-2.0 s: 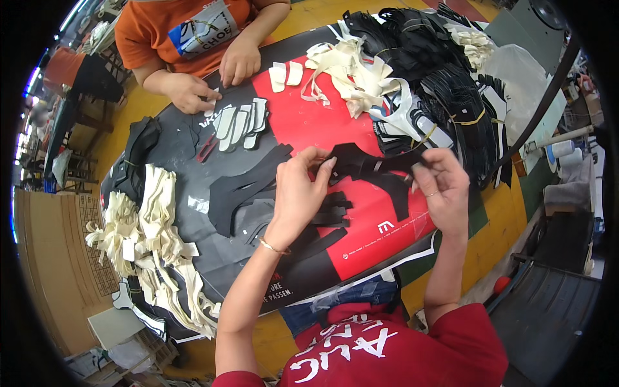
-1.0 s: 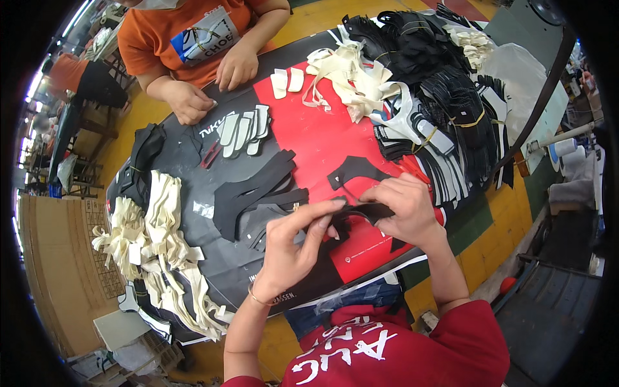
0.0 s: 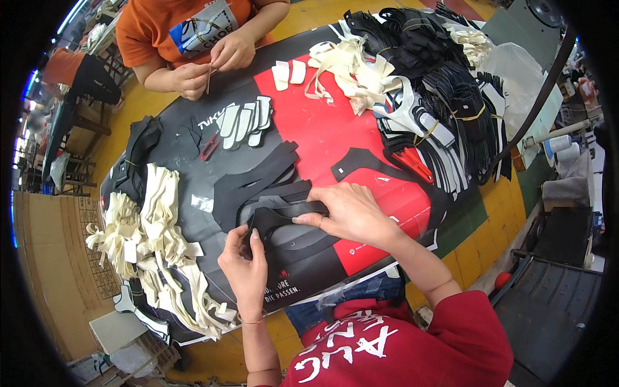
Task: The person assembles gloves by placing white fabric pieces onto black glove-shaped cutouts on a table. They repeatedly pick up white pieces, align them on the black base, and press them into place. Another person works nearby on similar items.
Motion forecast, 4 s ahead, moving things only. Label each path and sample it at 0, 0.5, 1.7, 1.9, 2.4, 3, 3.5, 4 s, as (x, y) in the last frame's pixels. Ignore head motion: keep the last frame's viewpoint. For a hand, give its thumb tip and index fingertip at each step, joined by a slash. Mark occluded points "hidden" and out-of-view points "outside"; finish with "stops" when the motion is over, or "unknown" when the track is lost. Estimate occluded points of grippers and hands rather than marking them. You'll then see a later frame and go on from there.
black fabric cutout: (364, 159) (360, 158) (281, 214) (275, 211) (275, 211) (275, 211) hidden hidden
black fabric cutout: (435, 196) (435, 196) (435, 196) (410, 176) (381, 189) (305, 234) (278, 215) (281, 213)
left hand: (253, 232)/(249, 231) (255, 231)/(240, 220) (252, 228)/(243, 228) (250, 229)/(225, 220) (400, 247)/(390, 203) (300, 249)/(319, 252) (259, 269)/(245, 262) (289, 275)/(274, 263)
right hand: (298, 219)/(314, 204) (356, 163)/(367, 144) (316, 206)/(317, 182) (402, 177)/(417, 162) (393, 203)/(390, 182) (324, 239)/(331, 234) (295, 219)/(298, 200) (305, 264)/(307, 250)

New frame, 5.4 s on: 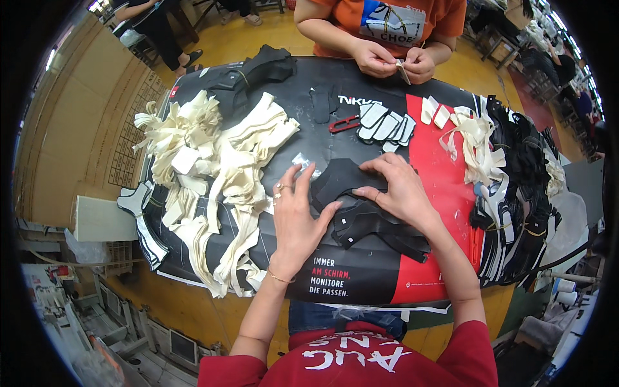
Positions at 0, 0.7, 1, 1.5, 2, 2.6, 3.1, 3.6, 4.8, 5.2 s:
stack of black fabric cutouts with size stickers: (375, 223) (370, 221) (369, 233) (371, 237) (351, 247) (365, 253) (393, 209) (410, 212) (420, 198) (420, 198)
stack of plain black fabric cutouts: (346, 177) (361, 171) (361, 171) (361, 171) (361, 171) (361, 171) (361, 171) (367, 165) (320, 154) (320, 154)
black fabric cutout: (346, 173) (359, 166) hidden hidden hidden hidden hidden hidden hidden hidden
left hand: (332, 201)/(311, 164) (364, 244)/(361, 192) (358, 245)/(352, 200) (360, 248)/(351, 219) (360, 261)/(371, 246) (369, 269)/(364, 276) (355, 206)/(345, 191) (356, 175)/(364, 144) (206, 244)/(189, 238) (222, 235)/(201, 226)
right hand: (361, 189)/(367, 165) (373, 240)/(380, 197) (377, 253)/(380, 220) (377, 255)/(386, 233) (360, 275)/(372, 264) (375, 260)/(374, 237) (412, 209)/(420, 195) (430, 213)/(433, 197) (417, 237)/(422, 220) (410, 257)/(416, 240)

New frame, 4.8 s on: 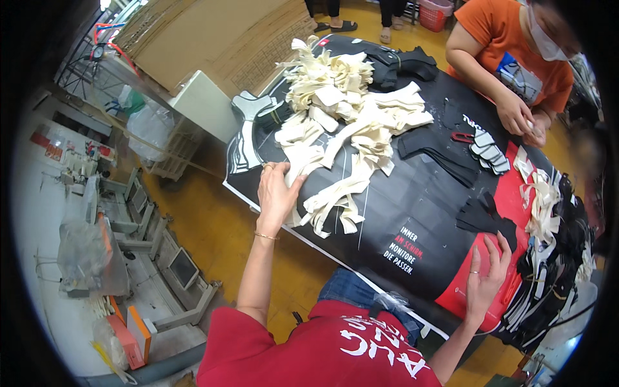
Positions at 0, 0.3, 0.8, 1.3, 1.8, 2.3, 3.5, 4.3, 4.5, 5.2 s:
cream adhesive fabric pieces: (306, 161) (306, 161) (336, 156) (457, 262) (503, 266) (500, 273) stops
left hand: (299, 176)/(284, 165) (328, 173)/(312, 156) (327, 168)/(325, 152) (438, 301)/(450, 274) (447, 265)/(458, 249) (468, 278)/(479, 263) (471, 273)/(478, 256) (471, 272)/(477, 251) stops
right hand: (479, 252)/(488, 240) (469, 265)/(480, 252) (453, 267)/(463, 255) (469, 266)/(467, 259) (498, 273)/(506, 266) (482, 281)/(485, 277) (477, 284)/(481, 277) (474, 287)/(480, 278) (475, 289)/(482, 276) (479, 284)/(484, 278)

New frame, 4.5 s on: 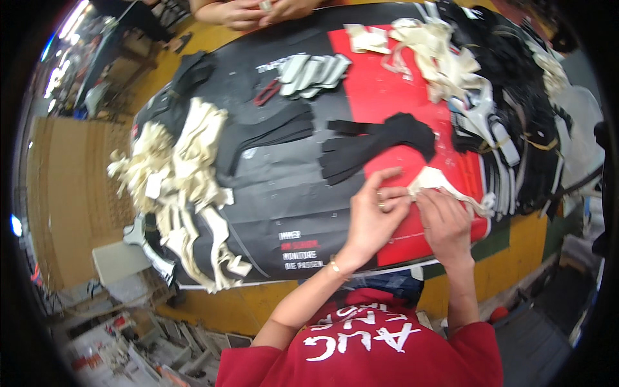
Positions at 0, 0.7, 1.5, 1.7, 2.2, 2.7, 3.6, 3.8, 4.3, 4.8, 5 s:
cream curved fabric strip: hidden hidden (427, 187) (424, 189) (420, 192) (418, 191) (464, 194) (439, 194) (441, 198) (427, 221) (424, 223)
left hand: (407, 200)/(397, 170) (405, 199)/(394, 171) (406, 201)/(400, 176) (416, 204)/(411, 191) (415, 202)/(412, 191) (412, 200)/(409, 190) (425, 204)/(404, 163) (427, 201)/(421, 186) (420, 209)/(424, 201) (408, 221)/(407, 224) (405, 223)/(406, 223)
right hand: (424, 211)/(421, 194) (423, 204)/(423, 195) (435, 197)/(434, 191) (431, 200)/(429, 193) (427, 201)/(426, 193) (422, 203)/(423, 195) (481, 196)/(470, 188) (453, 200)/(444, 196) (438, 202)/(439, 196) (436, 211)/(431, 209) (434, 210)/(427, 207)

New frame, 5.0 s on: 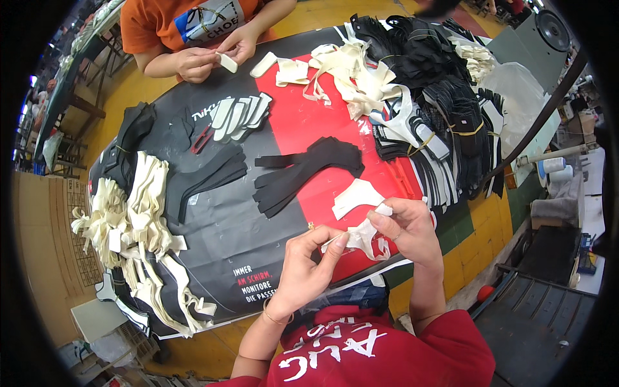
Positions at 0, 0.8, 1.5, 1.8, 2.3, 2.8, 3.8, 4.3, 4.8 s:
cream adhesive fabric pieces: (360, 193) (363, 195) (358, 196) (361, 197) (360, 197) (358, 197) (346, 203) (360, 200) (359, 196)
cream curved fabric strip: (363, 234) (426, 48) (394, 81) stops
thin white lining piece: hidden hidden (371, 199) (370, 204) (367, 205) (364, 205) (484, 237) (457, 260) (375, 243)
left hand: (344, 238)/(346, 238) (337, 205)/(327, 195) (350, 212)/(351, 215) (357, 222)/(355, 219) (356, 224)/(354, 219) (355, 229)/(355, 220) (318, 204)/(314, 195) (397, 218)/(391, 199) (202, 180)/(188, 165)
right hand: (370, 220)/(364, 219) (413, 83)/(416, 67) (368, 227)/(371, 219) (364, 235)/(366, 223) (367, 234)/(368, 224) (366, 232)/(366, 224) (513, 231)/(500, 238) (462, 231)/(451, 226) (372, 244)/(367, 207)

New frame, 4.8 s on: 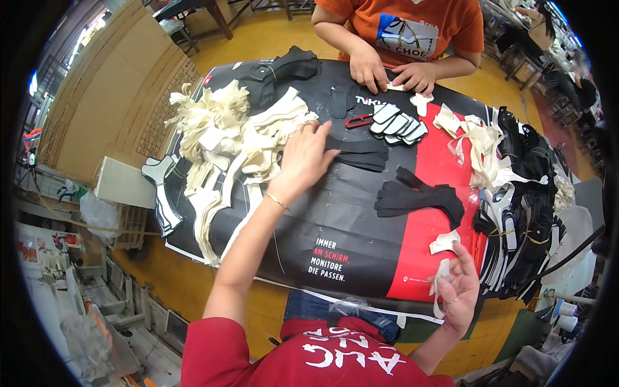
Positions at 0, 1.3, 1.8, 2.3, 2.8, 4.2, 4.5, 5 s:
black fabric cutout: hidden hidden (366, 252) (334, 247) stops
thin white lining piece: (441, 283) (447, 281) (372, 260) (343, 258) (338, 257) (340, 254) (345, 254) (349, 245)
left hand: (336, 150)/(332, 130) (345, 196)/(351, 181) (347, 280)/(346, 250) (322, 281)/(322, 266) (324, 279)/(324, 264) stops
right hand: (440, 281)/(451, 253) (450, 275)/(446, 274) (373, 258)/(375, 256) (341, 253)/(346, 250) (339, 250)/(346, 248) (339, 250)/(344, 247) (345, 249)/(350, 232) (350, 244)/(361, 231)

